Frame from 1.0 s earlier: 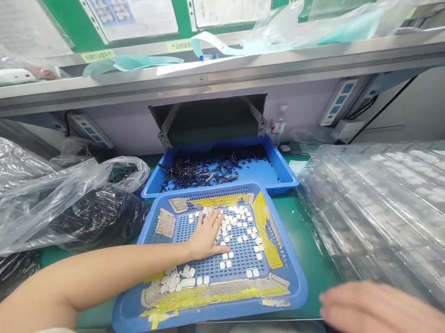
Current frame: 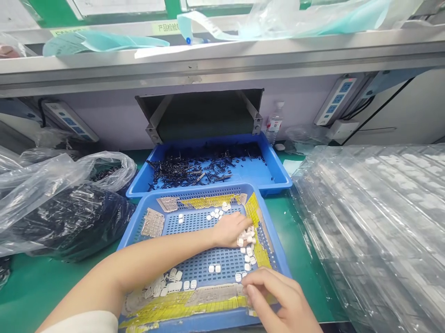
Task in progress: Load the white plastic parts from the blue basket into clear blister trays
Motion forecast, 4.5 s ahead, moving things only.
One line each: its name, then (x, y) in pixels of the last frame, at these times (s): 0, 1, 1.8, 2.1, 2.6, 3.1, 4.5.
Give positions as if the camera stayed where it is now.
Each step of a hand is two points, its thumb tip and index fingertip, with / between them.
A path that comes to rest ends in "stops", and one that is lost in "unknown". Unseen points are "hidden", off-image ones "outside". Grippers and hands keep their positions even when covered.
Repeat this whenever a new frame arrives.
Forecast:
handful of white plastic parts: (246, 239) (229, 257) (228, 247) (227, 243) (229, 247) (219, 245) (218, 236)
left hand: (248, 242)/(250, 226) (218, 206)/(218, 213) (222, 247)/(223, 243) (223, 234)/(217, 239) (227, 256)/(232, 245) (221, 210)/(228, 237) (216, 208)/(228, 219)
right hand: (251, 283)/(244, 294) (252, 226)/(224, 222) (252, 224)/(221, 221) (248, 229)/(225, 227) (238, 232)/(229, 233) (232, 234)/(229, 242) (237, 239)/(237, 238)

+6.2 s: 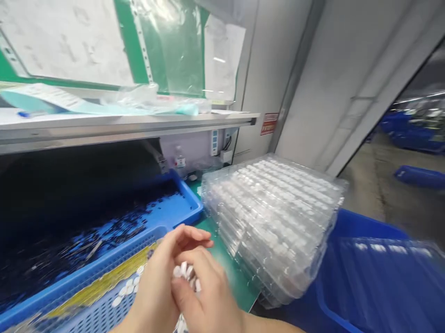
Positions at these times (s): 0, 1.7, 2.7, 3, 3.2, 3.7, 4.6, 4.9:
handful of white plastic parts: hidden (143, 304) (166, 298) (167, 303) stops
left hand: (189, 233)/(197, 243) (140, 321)/(150, 293) (135, 281)/(138, 274) (132, 297)/(135, 286) (132, 298)/(134, 291) (132, 295)/(136, 296) (133, 284)/(140, 281) (122, 289)/(131, 288)

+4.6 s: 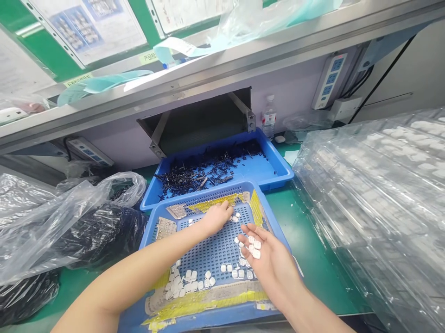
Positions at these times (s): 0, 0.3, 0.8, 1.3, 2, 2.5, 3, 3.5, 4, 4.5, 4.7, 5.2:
handful of white plastic parts: (254, 247) (253, 247) (254, 245) (258, 249) (273, 253) (255, 248) (274, 246) (273, 248) (262, 249) (271, 247) stops
left hand: (224, 215)/(228, 215) (219, 215)/(224, 217) (228, 214)/(233, 216) (250, 213)/(253, 214) (237, 227)/(241, 223) (233, 224)/(237, 220) (249, 250)/(247, 228) (240, 231)/(241, 229) (256, 229)/(258, 227) (235, 240)/(235, 230) (218, 225)/(225, 221) (219, 225)/(223, 225)
right hand: (255, 227)/(251, 225) (255, 227)/(248, 222) (256, 225)/(249, 221) (258, 226)/(254, 225) (265, 226)/(270, 236) (254, 225)/(250, 223) (270, 226)/(272, 231) (270, 229)/(272, 236) (256, 223)/(251, 221) (268, 227)/(268, 230) (266, 227)/(267, 232) (264, 228)/(264, 234)

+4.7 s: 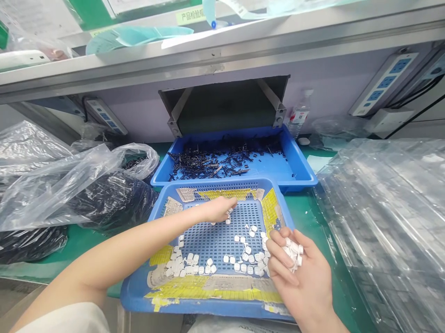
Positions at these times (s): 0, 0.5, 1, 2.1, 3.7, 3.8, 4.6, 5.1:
handful of white plastic parts: (293, 253) (292, 255) (285, 255) outside hidden hidden hidden hidden
handful of white plastic parts: hidden hidden hidden hidden (264, 246) (263, 246) (309, 269) (281, 263)
left hand: (228, 216)/(235, 214) (227, 216)/(231, 217) (235, 215)/(237, 214) (393, 313)/(379, 282) (262, 248)/(266, 240) (260, 250)/(263, 243) (265, 276)/(269, 274) (198, 253)/(203, 251)
right hand: (290, 232)/(291, 237) (288, 232)/(288, 239) (278, 230)/(280, 234) (386, 281)/(364, 286) unknown

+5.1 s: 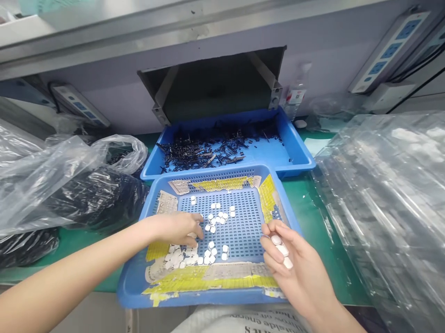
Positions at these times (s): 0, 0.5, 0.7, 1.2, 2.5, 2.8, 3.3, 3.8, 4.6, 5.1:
handful of white plastic parts: (282, 251) (277, 246) (276, 247) (268, 248) (229, 206) (234, 192) (229, 211) (227, 207) stops
left hand: (196, 245)/(201, 242) (223, 223)/(224, 217) (219, 225)/(223, 223) (210, 230)/(213, 227) (221, 202)/(213, 197) (218, 201)/(216, 198) (214, 206)/(216, 205) (216, 211)/(218, 213) (204, 220)/(199, 214) (199, 222)/(197, 226)
right hand: (275, 225)/(277, 233) (271, 221)/(270, 220) (270, 221)/(267, 221) (245, 224)/(242, 225) (222, 178)/(215, 197) (224, 188)/(225, 195) (223, 213)/(225, 207) (214, 197)/(217, 207) (212, 195)/(214, 205) unknown

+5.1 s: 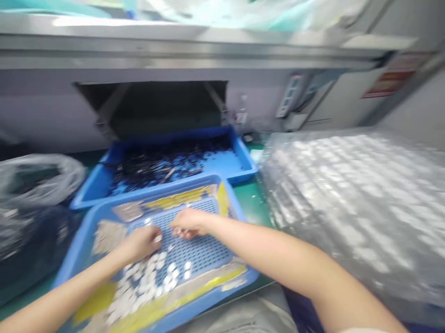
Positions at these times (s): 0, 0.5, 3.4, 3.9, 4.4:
left hand: (161, 240)/(158, 245) (174, 205)/(179, 198) unknown

